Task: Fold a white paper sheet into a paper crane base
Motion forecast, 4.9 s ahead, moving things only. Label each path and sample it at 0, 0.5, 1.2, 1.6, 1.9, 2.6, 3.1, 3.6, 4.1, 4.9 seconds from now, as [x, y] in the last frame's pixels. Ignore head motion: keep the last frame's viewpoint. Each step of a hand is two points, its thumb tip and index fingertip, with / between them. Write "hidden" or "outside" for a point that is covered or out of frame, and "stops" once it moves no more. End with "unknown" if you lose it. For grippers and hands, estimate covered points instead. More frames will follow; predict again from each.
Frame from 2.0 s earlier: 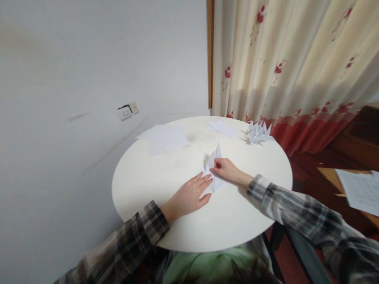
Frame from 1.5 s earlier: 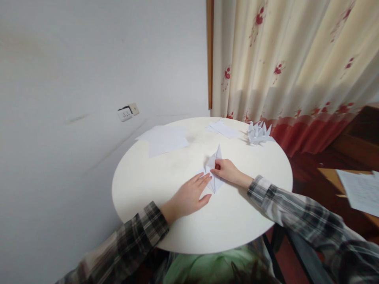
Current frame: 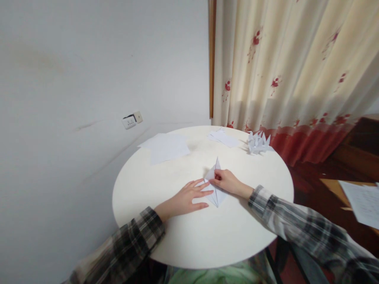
left hand: [207, 207]/[213, 193] [206, 206]/[212, 190] [206, 205]/[213, 191] [206, 205]/[212, 192] [205, 199]/[211, 192] [209, 185]/[212, 181] [208, 183]/[212, 179] [208, 183]/[211, 178] stops
right hand: [211, 180]/[214, 182] [211, 181]/[213, 183] [207, 183]/[213, 189] [207, 183]/[215, 191] [209, 183]/[214, 186] [210, 183]/[214, 184] [213, 182]/[215, 184] stops

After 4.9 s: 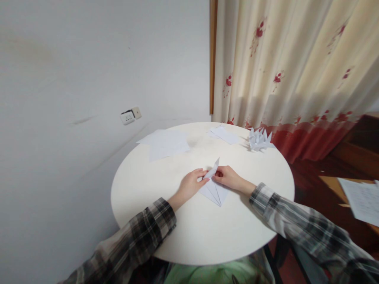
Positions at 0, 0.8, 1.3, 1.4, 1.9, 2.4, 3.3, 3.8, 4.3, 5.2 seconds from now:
left hand: [208, 179]/[212, 174] [207, 179]/[210, 175] [206, 179]/[208, 178] [206, 179]/[208, 178] [205, 178]/[205, 179] [207, 188]/[211, 186] [209, 191]/[210, 190] [218, 173]/[217, 163] [218, 176]/[220, 168] [215, 177]/[219, 168]
right hand: [215, 177]/[215, 179] [213, 177]/[216, 180] [213, 177]/[215, 180] [213, 177]/[215, 180] [212, 177]/[213, 178] [212, 178]/[214, 178] [212, 177]/[214, 178] [212, 176]/[215, 178] [212, 178]/[213, 177] [210, 166]/[212, 173]

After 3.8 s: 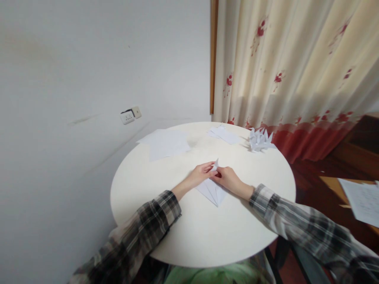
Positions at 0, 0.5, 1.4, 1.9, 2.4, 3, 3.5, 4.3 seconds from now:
left hand: [218, 173]/[217, 163] [218, 176]/[220, 168] [215, 177]/[219, 168] [213, 177]/[218, 168] [213, 177]/[218, 167] [213, 179]/[218, 172] stops
right hand: [212, 176]/[215, 178] [212, 178]/[213, 177] [210, 166]/[212, 173] [212, 161]/[212, 173] [213, 160]/[215, 169] [215, 160]/[214, 165] [215, 158]/[216, 166] [215, 169]/[213, 158]

